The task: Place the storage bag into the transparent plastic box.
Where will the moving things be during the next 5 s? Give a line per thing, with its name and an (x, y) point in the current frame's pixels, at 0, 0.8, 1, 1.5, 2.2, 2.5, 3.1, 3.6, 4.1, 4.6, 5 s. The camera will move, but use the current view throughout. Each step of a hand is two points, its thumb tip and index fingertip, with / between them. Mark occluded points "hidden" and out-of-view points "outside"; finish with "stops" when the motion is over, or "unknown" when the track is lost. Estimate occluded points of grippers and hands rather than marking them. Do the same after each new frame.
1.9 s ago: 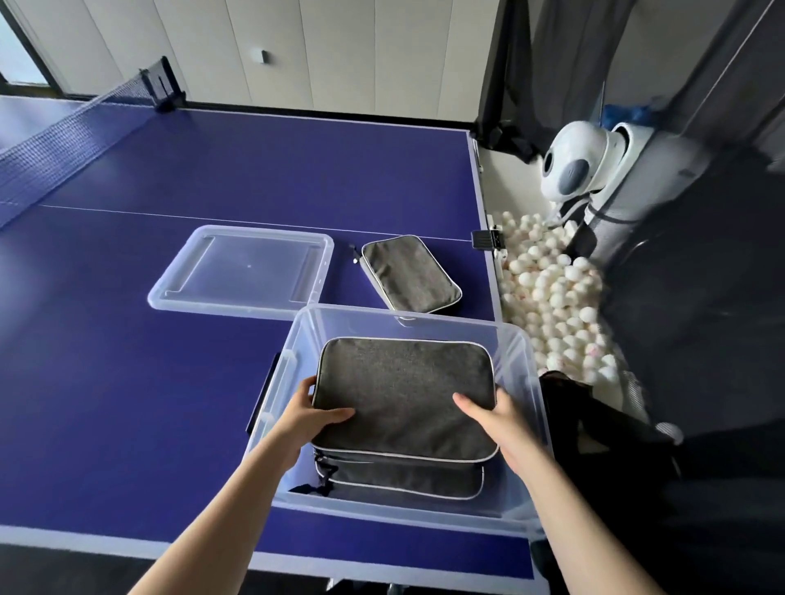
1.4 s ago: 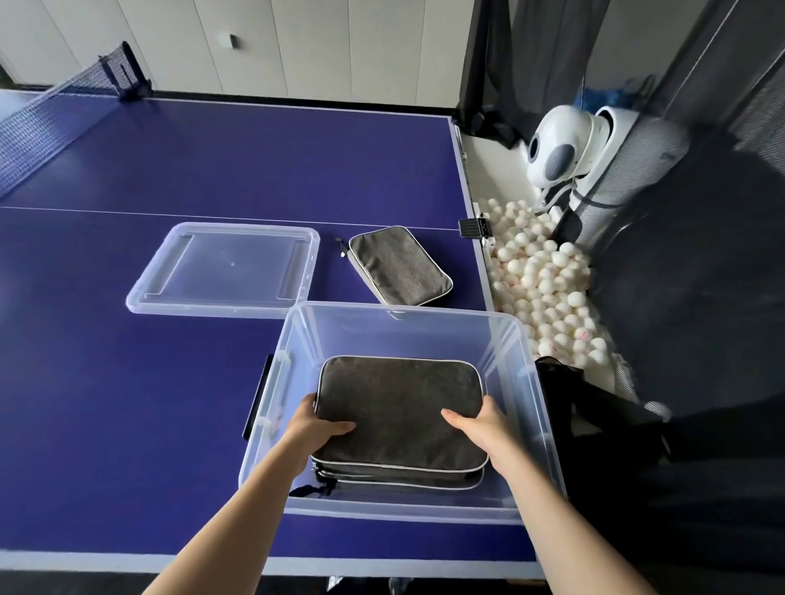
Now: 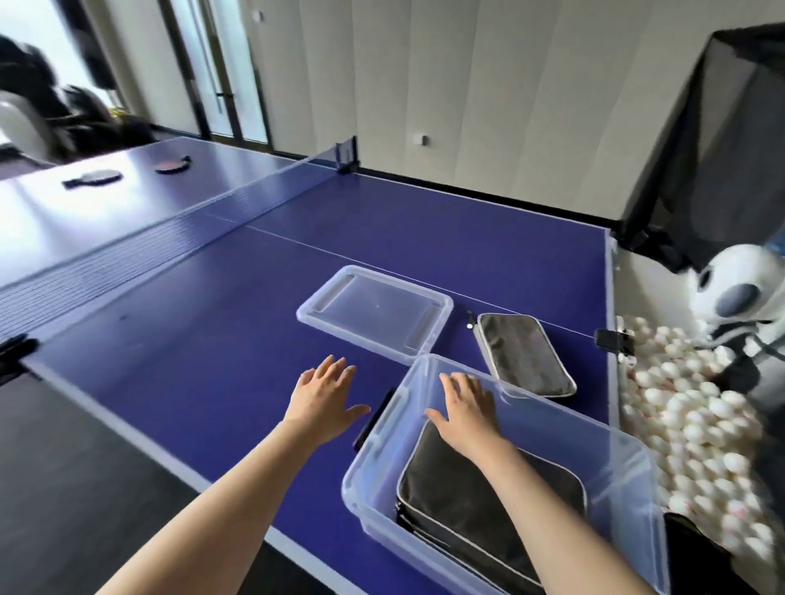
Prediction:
left hand: (370, 401)/(353, 355) (29, 539)/(12, 528) outside outside outside outside outside outside outside outside outside
right hand: (427, 403)/(444, 369) (103, 476)/(126, 440) (23, 489)/(49, 452) outside outside outside outside outside outside outside outside

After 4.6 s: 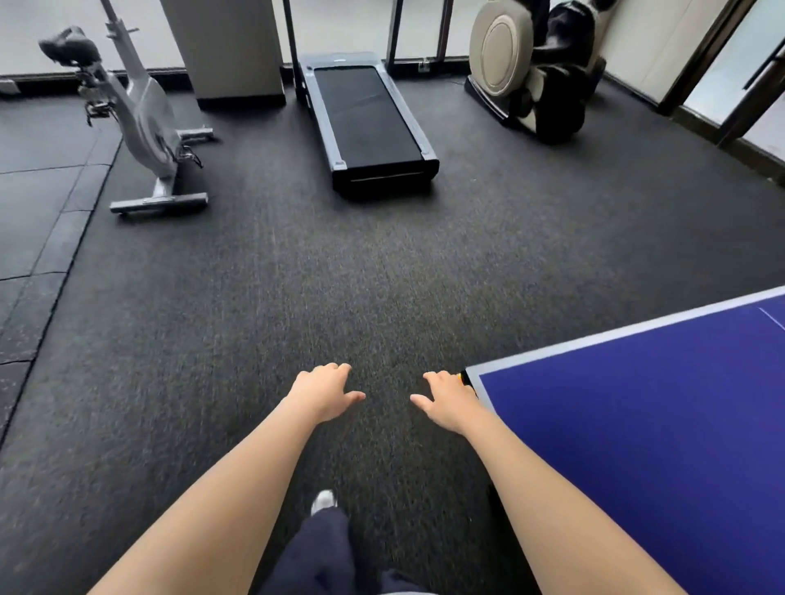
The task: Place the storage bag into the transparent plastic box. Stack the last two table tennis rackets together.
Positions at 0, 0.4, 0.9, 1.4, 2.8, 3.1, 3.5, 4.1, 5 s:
left hand: (364, 391)/(347, 365) (373, 272)/(365, 259) (436, 220)/(429, 214) (543, 209)/(545, 205) outside outside outside outside outside
right hand: (411, 394)/(426, 374) (414, 289)/(430, 282) (473, 234)/(489, 237) (567, 224)/(583, 235) outside outside outside outside outside

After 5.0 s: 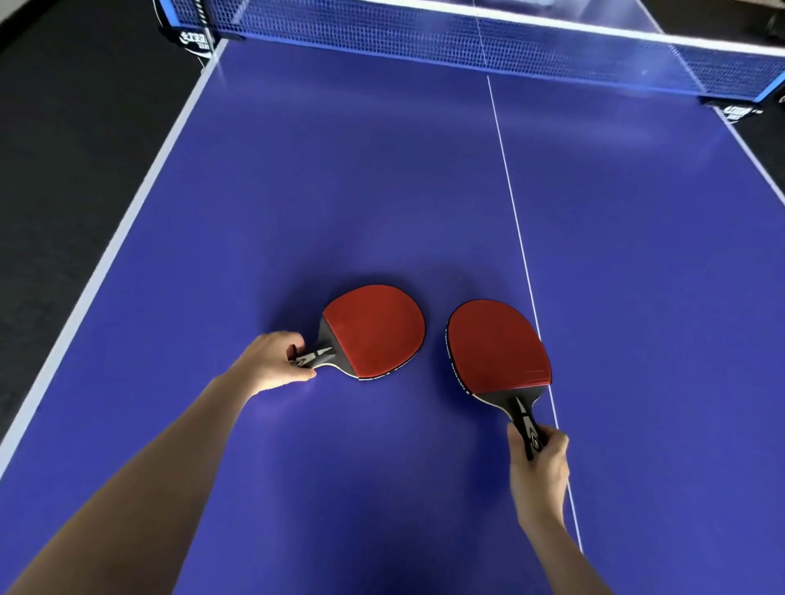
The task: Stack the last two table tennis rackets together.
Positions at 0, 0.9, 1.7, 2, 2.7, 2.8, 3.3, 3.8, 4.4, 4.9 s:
red table tennis racket: (499, 355) (510, 435) (434, 442) (431, 442) (454, 438) (471, 443) (658, 578) outside outside outside
red table tennis racket: (369, 331) (415, 441) hidden hidden hidden hidden hidden hidden hidden hidden
left hand: (309, 374)/(297, 365) (474, 528)/(456, 538) (439, 519)/(460, 529) (466, 513)/(456, 510) (471, 523)/(461, 521) (484, 530)/(472, 525) outside outside outside outside
right hand: (513, 425)/(527, 431) (530, 527)/(545, 527) (448, 541)/(467, 527) (497, 480)/(505, 458) (492, 464)/(504, 441) (509, 472)/(520, 449) outside/(702, 594) outside outside outside

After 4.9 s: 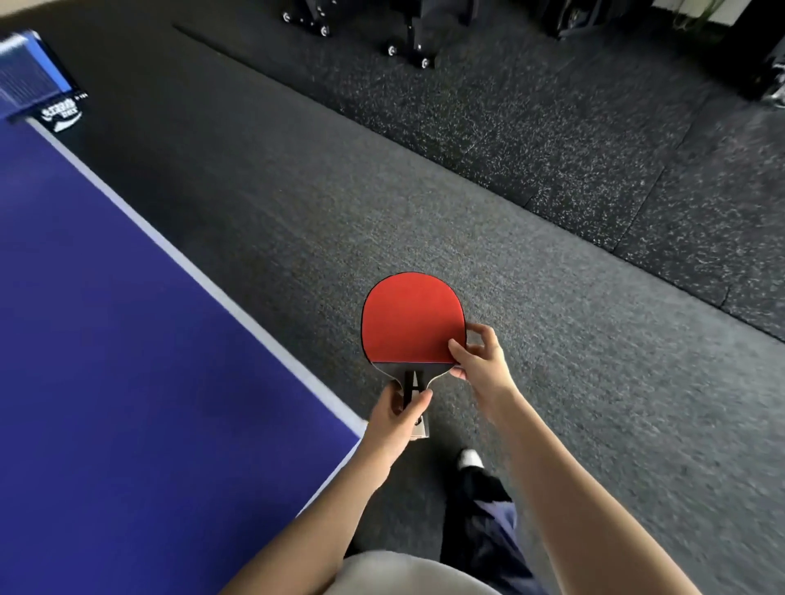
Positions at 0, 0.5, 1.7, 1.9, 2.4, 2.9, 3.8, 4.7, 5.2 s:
red table tennis racket: (413, 325) (416, 205) (246, 29) (218, 20) outside outside outside outside outside
left hand: (427, 391)/(421, 388) (444, 258)/(438, 257) (278, 61)/(277, 67) (252, 49)/(250, 57) (158, 25)/(158, 31) (98, 13)/(102, 21) outside outside outside
right hand: (449, 343)/(458, 326) (443, 221)/(442, 210) (269, 47)/(266, 41) (243, 38)/(240, 33) (150, 15)/(149, 13) (83, 1)/outside outside outside outside

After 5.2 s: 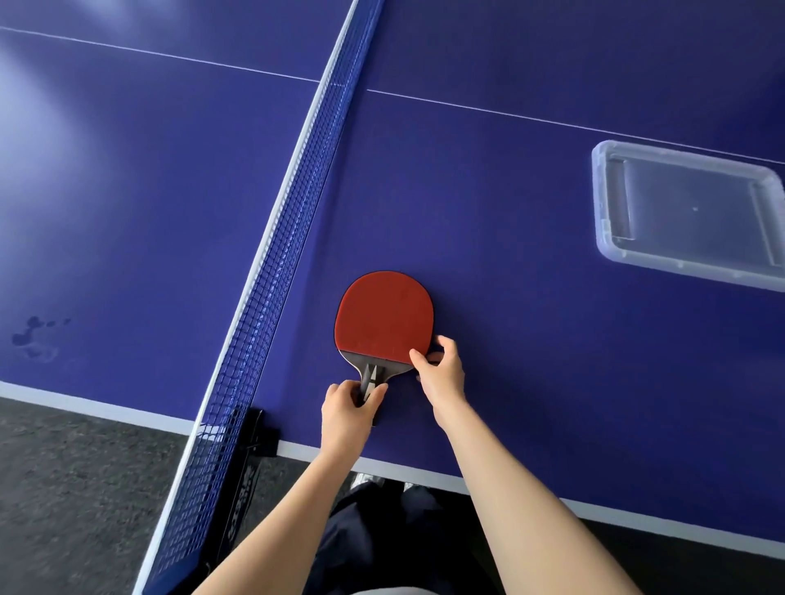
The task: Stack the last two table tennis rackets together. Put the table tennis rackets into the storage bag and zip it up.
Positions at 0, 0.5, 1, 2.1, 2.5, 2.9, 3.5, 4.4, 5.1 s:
left hand: (381, 381)/(367, 401) (375, 382)/(342, 366) (499, 410)/(490, 362) outside outside outside outside outside outside
right hand: (412, 349)/(430, 337) (439, 375)/(456, 356) (557, 440)/(583, 413) outside outside outside outside outside outside

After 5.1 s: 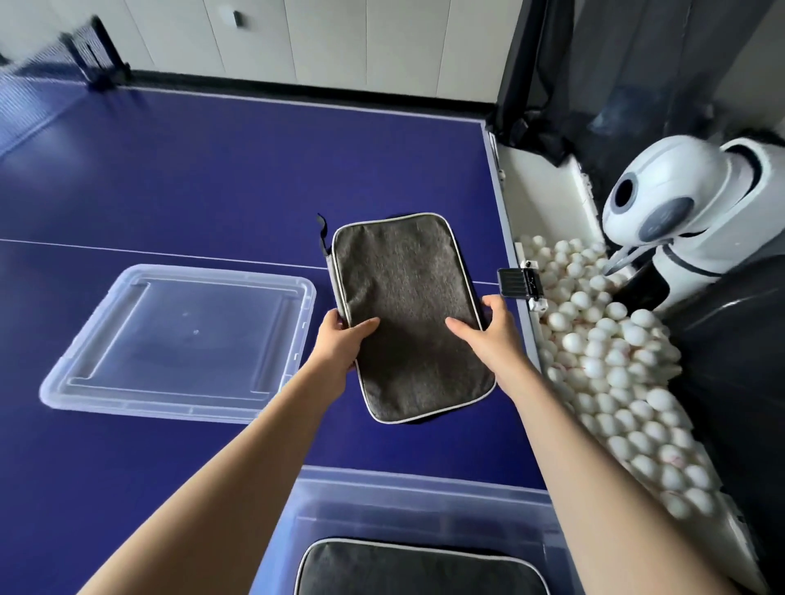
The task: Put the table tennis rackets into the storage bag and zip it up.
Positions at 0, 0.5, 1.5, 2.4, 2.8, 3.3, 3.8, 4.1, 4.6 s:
gray zippered racket bag: (411, 317) (255, 320) outside outside outside outside outside outside outside
left hand: (378, 320)/(363, 312) (180, 339)/(170, 315) outside outside outside outside outside outside outside
right hand: (446, 318)/(474, 301) (335, 339)/(384, 302) unknown

